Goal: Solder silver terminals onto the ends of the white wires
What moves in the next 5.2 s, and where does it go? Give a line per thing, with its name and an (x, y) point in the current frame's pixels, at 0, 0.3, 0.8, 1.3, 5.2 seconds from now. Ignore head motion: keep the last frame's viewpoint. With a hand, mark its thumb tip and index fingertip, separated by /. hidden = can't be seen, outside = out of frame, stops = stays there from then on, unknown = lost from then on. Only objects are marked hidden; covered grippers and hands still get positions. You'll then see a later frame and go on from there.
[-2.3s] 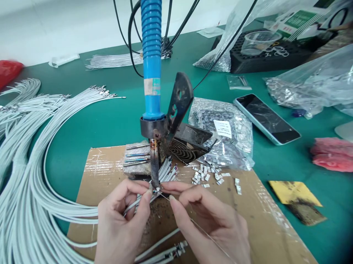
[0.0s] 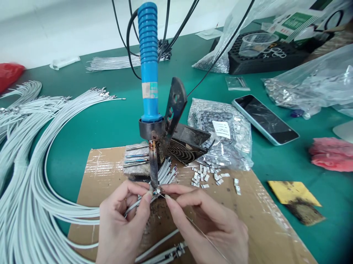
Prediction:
left hand: (154, 194)/(151, 199) (153, 194)/(151, 199) (152, 194)/(149, 197) (152, 194)/(151, 198) (111, 236)/(111, 221)

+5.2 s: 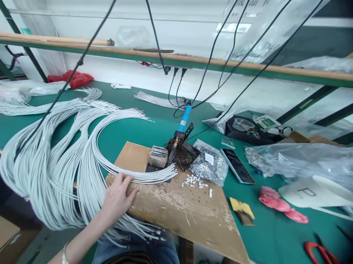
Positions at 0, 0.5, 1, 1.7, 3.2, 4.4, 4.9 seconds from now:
thin solder wire: hidden hidden hidden hidden (193, 207) (206, 212) (203, 203)
white wire: hidden (135, 193) (154, 207) (161, 196) (161, 192) (154, 185) (157, 184)
small silver terminal: hidden hidden hidden (188, 178) (188, 178) (186, 181) (180, 184)
left hand: (134, 186)/(135, 179) (138, 194)/(140, 195) (174, 203)/(166, 211) (175, 192)/(165, 204) (174, 188)/(165, 200) (166, 184)/(162, 185) (169, 185)/(164, 185)

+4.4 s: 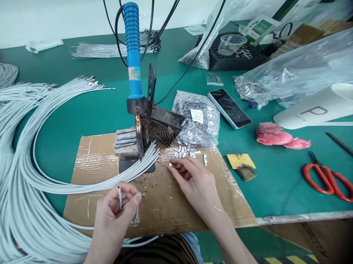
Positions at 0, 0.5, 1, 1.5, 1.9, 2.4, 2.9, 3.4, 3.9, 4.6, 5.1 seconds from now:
thin solder wire: (203, 198) (197, 200) (188, 205) (184, 206) (184, 205) (184, 205) (186, 203) (188, 200) (188, 203) stops
white wire: (124, 208) (127, 203) (128, 202) (129, 202) (129, 202) (129, 203) (130, 203) (130, 203) stops
small silver terminal: (170, 165) (161, 185) (150, 194) (150, 193) (150, 194) (150, 194) (149, 192) (156, 188) (153, 192) stops
left hand: (142, 192)/(137, 198) (146, 194)/(140, 197) (142, 190)/(140, 198) (143, 191)/(140, 198) (143, 191)/(140, 196) (144, 192)/(141, 199) (145, 192)/(141, 198) (149, 195)/(144, 199) (147, 193)/(143, 196) (148, 193)/(144, 196) (149, 195)/(147, 199)
right hand: (172, 167)/(172, 166) (162, 180)/(164, 186) (149, 191)/(147, 196) (152, 193)/(147, 192) (151, 193)/(147, 194) (151, 193)/(147, 196) (157, 199)/(146, 193) (158, 187)/(156, 189) (153, 191)/(150, 194) (156, 188)/(153, 189) (153, 190)/(149, 191)

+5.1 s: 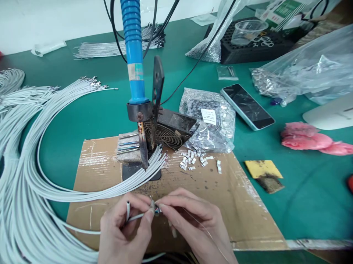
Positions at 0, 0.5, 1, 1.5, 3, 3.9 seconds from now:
thin solder wire: (203, 227) (191, 214) (177, 195) (177, 200) (175, 197) (174, 198)
white wire: (135, 217) (135, 209) (130, 196) (130, 189) (127, 184) (125, 185)
small silver terminal: (159, 210) (159, 199) (152, 184) (152, 176) (150, 173) (149, 172)
left hand: (154, 210)/(153, 216) (152, 202)/(149, 207) (147, 187)/(143, 192) (146, 182)/(143, 185) (139, 173)/(141, 177) (138, 174)/(139, 177)
right hand: (158, 205)/(154, 207) (203, 194)/(190, 213) (181, 184)/(173, 197) (166, 181)/(166, 191) (158, 177)/(161, 187) (157, 178)/(160, 188)

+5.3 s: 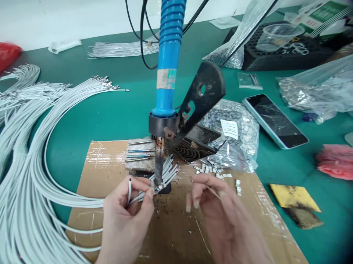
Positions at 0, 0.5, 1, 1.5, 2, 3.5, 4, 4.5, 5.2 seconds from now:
thin solder wire: (214, 193) (195, 221) (194, 220) (194, 224) (194, 227) stops
left hand: (154, 191)/(150, 195) (154, 192)/(152, 196) (153, 191)/(151, 195) (150, 191)/(151, 195) (147, 188)/(150, 194) (148, 188)/(150, 195) (153, 189)/(150, 194) (146, 189)/(147, 196) (153, 189)/(150, 195)
right hand: (219, 188)/(195, 184) (182, 195)/(183, 208) (180, 200)/(182, 218) (177, 200)/(182, 218) (177, 199)/(182, 218) (176, 198)/(181, 218) (175, 198)/(181, 217) stops

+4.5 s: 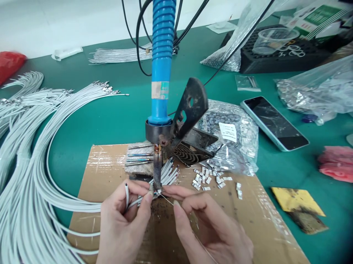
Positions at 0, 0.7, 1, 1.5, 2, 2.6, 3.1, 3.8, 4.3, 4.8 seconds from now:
thin solder wire: (193, 233) (192, 232) (192, 231) (191, 231) (193, 233) (193, 234) (194, 235) (213, 243) outside outside
white wire: (133, 203) (134, 203) (134, 202) (134, 204) (133, 204) (134, 204) (133, 204) (137, 216) outside outside
small silver terminal: (158, 192) (159, 192) (158, 192) (159, 192) (159, 193) (159, 192) (159, 193) (164, 202) (172, 255) outside
left hand: (146, 193)/(147, 200) (153, 193)/(149, 199) (153, 195)/(150, 200) (152, 193)/(150, 198) (148, 193)/(150, 200) (154, 197)/(151, 201) (153, 197)/(151, 201) (157, 206)/(154, 215) outside outside
right hand: (175, 202)/(179, 221) (173, 201)/(178, 221) (173, 201)/(178, 219) (173, 202)/(177, 220) (171, 203)/(175, 217) (170, 202)/(175, 217) (172, 203)/(174, 217) (185, 201)/(180, 207) (174, 236)/(178, 263) (176, 249)/outside

